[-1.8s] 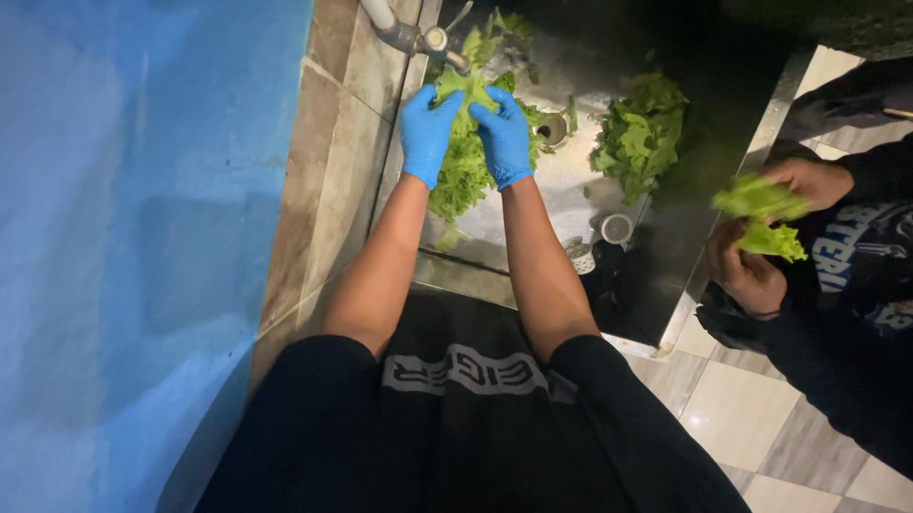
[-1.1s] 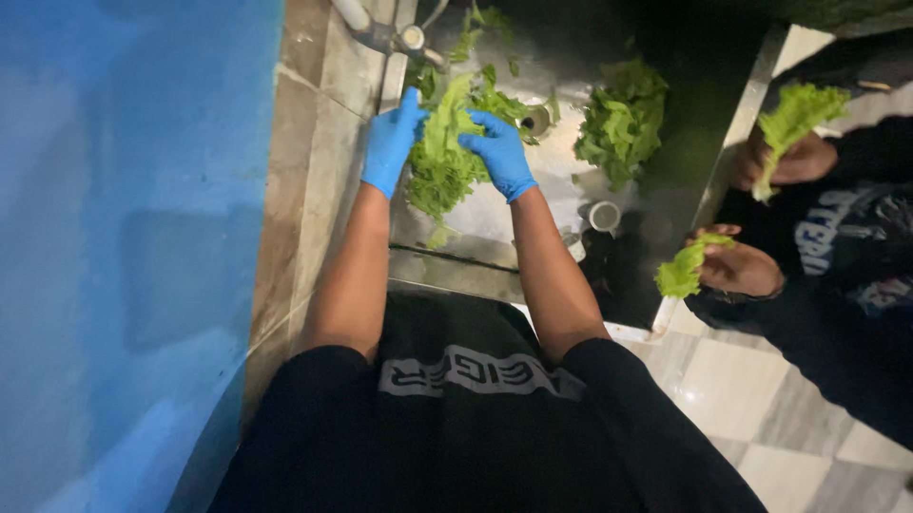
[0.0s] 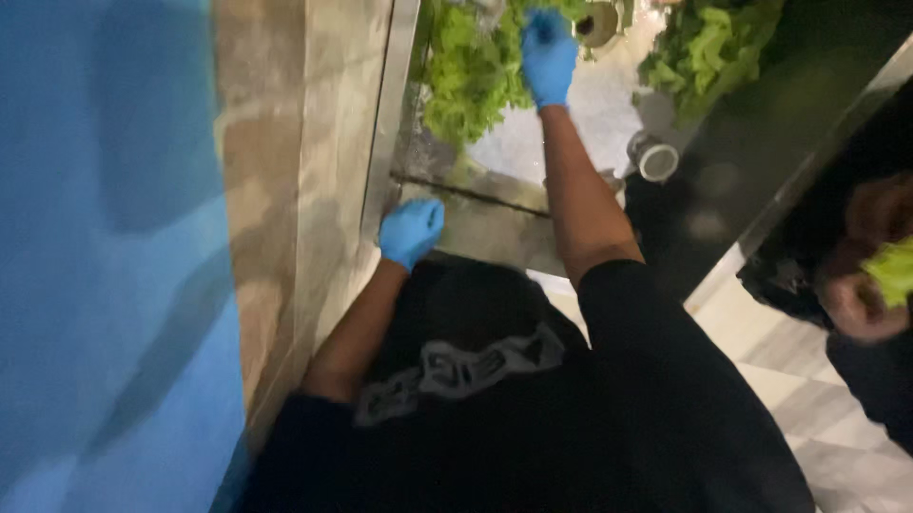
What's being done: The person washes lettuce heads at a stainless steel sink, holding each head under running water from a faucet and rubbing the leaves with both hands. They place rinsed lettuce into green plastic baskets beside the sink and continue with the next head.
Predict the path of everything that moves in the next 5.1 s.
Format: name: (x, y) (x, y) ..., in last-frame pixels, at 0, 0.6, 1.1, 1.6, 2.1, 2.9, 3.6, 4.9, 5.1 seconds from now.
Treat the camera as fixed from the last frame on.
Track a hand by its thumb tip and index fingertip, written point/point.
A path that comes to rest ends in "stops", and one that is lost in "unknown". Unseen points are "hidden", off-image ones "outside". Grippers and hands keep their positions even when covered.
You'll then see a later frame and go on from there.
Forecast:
green lettuce leaf: hidden (488, 69) (503, 15) (482, 28) outside outside outside hidden hidden
left hand: (442, 205)/(435, 211) (436, 207)/(428, 214) outside outside outside outside outside (449, 218)/(440, 225) (444, 222)/(435, 230)

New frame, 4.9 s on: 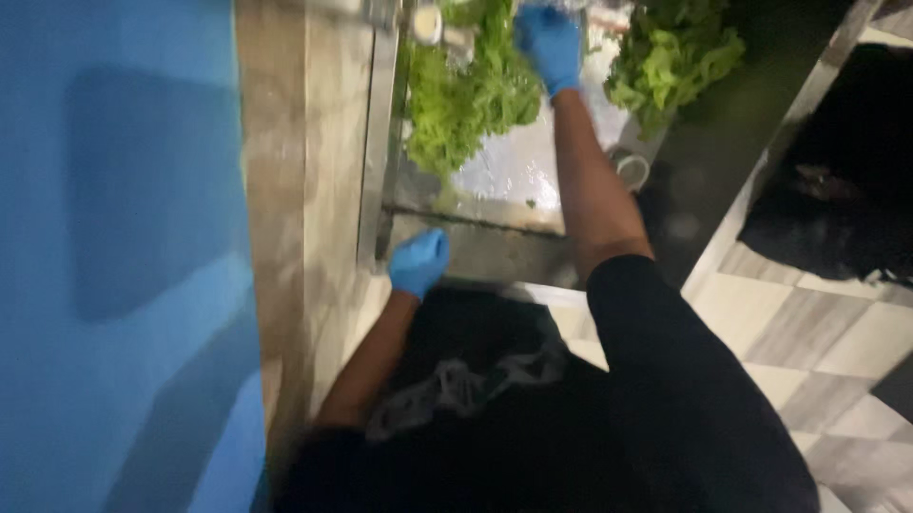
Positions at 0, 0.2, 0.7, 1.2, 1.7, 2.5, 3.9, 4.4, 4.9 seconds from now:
green lettuce leaf: hidden hidden (502, 63) (507, 62) (491, 54) (468, 23) (454, 4) outside (489, 62)
left hand: (445, 233)/(438, 241) (441, 238)/(433, 248) (445, 208)/(437, 214) (496, 43)/(500, 44) (486, 55)/(483, 54) (439, 12)/(457, 3) (445, 11)/outside outside (439, 119)/(452, 119)

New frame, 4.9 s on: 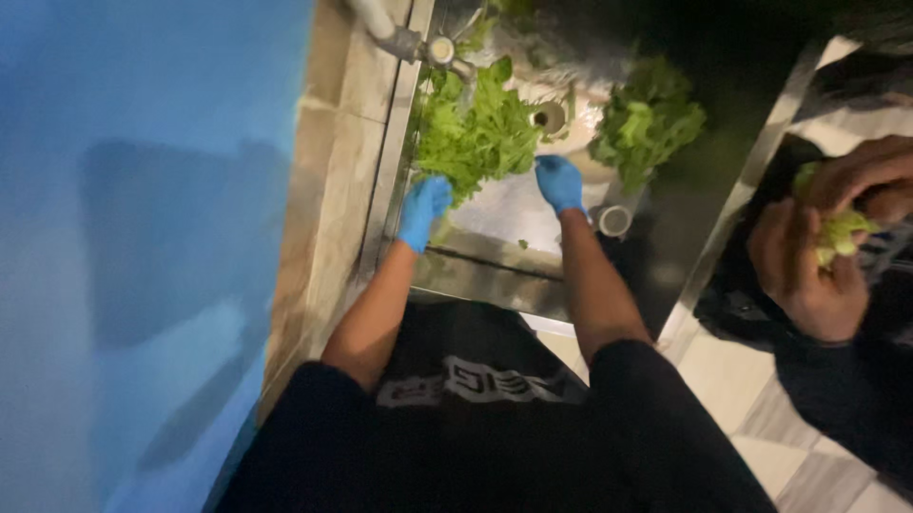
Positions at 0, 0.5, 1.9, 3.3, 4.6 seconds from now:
green lettuce leaf: (488, 121) (480, 117) (482, 47) hidden hidden
left hand: (441, 164)/(452, 166) (436, 286)/(430, 291) (465, 33)/(468, 19) (433, 232)/(428, 236) (432, 150)/(434, 147)
right hand: (529, 149)/(530, 144) (483, 108)/(500, 108) (502, 220)/(502, 202) unknown

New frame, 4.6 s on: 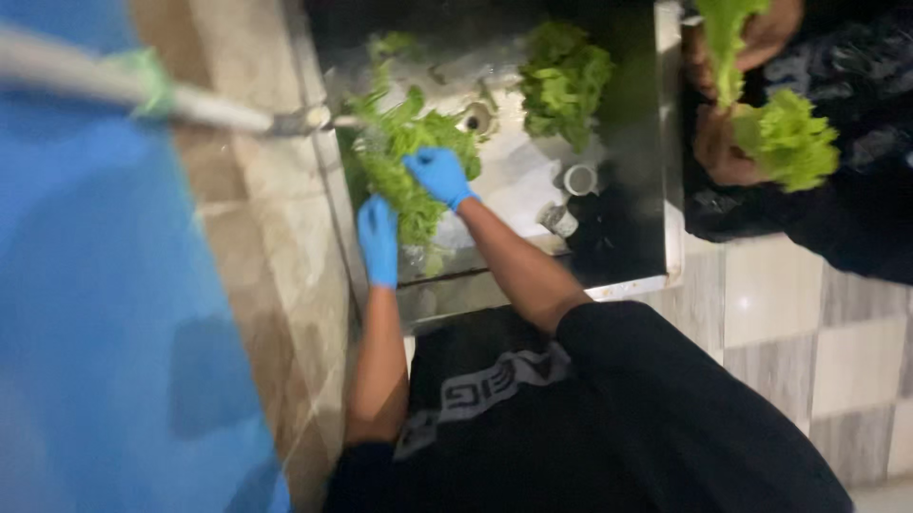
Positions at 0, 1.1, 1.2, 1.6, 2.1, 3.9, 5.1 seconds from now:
green lettuce leaf: (399, 171) (365, 92) (372, 96) (371, 113) (368, 85) hidden hidden
left hand: (381, 196)/(384, 192) (356, 105)/(337, 91) (362, 114)/(345, 101) (336, 131)/(370, 110) (344, 95)/(355, 69) (429, 304)/(428, 304) (340, 133)/(375, 122)
right hand: (392, 151)/(409, 161) (364, 124)/(354, 74) (375, 129)/(365, 78) (389, 152)/(362, 130) (452, 199)/(438, 189) (440, 87)/(440, 83) (378, 135)/(367, 109)

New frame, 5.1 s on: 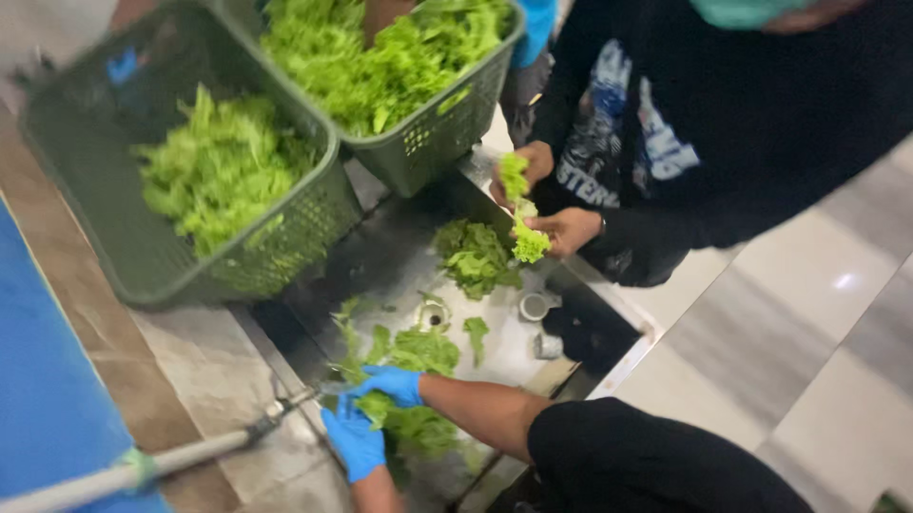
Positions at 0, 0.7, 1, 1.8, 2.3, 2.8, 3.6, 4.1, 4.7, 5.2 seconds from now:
green lettuce leaf: (374, 408) (346, 401) (342, 378) (330, 418) (321, 402) (327, 408) (382, 420) hidden hidden hidden
left hand: (324, 401)/(348, 377) (332, 399)/(329, 387) (328, 370)/(334, 377) (322, 422)/(320, 408) (302, 399)/(304, 402) (306, 399)/(312, 408) (390, 434)/(380, 428) (436, 477)/(423, 474) (455, 505)/outside (417, 473)/(425, 476)
right hand: (350, 385)/(336, 372) (320, 379)/(314, 392) (355, 374)/(350, 388) (401, 410)/(395, 424) (410, 394)/(405, 406) (430, 400)/(422, 411) (388, 397)/(385, 424) (316, 251)/(316, 247) (362, 408)/(372, 392) (387, 405)/(380, 407)

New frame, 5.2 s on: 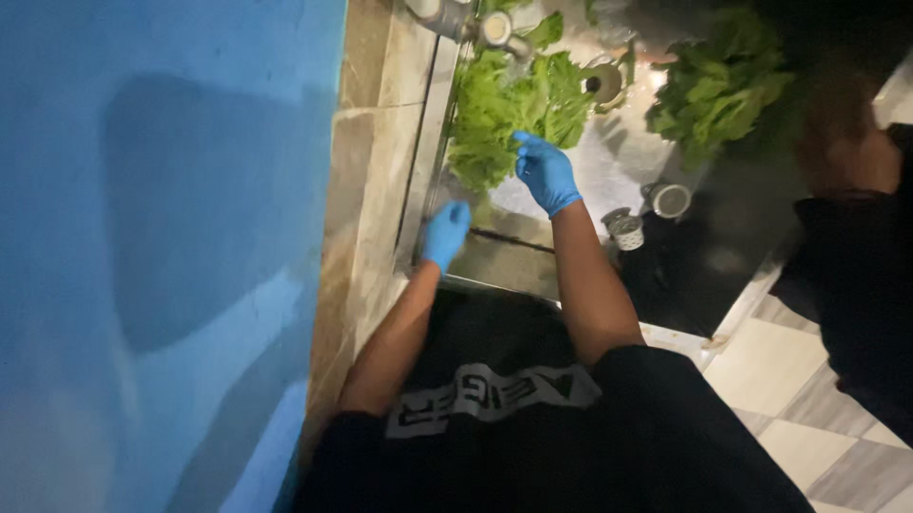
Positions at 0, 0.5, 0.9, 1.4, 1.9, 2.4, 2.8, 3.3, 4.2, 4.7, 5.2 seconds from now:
green lettuce leaf: hidden (511, 114) (509, 122) (522, 79) (508, 66) (519, 51) (539, 59) (527, 20) (509, 177) hidden hidden
left hand: (469, 199)/(467, 204) (495, 201)/(490, 199) (495, 146)/(496, 128) (523, 50)/(525, 64) (493, 21)/(502, 24) (515, 26)/(512, 11) (512, 28)/(512, 12) outside (510, 188)/(509, 163) (478, 213)/(474, 194) (464, 245)/(459, 249)
right hand: (519, 129)/(511, 121) (494, 96)/(505, 100) (505, 119)/(524, 114) (529, 82)/(541, 60) (547, 45)/(531, 22) (542, 38)/(540, 19) (569, 59)/(570, 16) (523, 145)/(520, 109) (533, 175)/(527, 164) (603, 86)/(615, 72) unknown

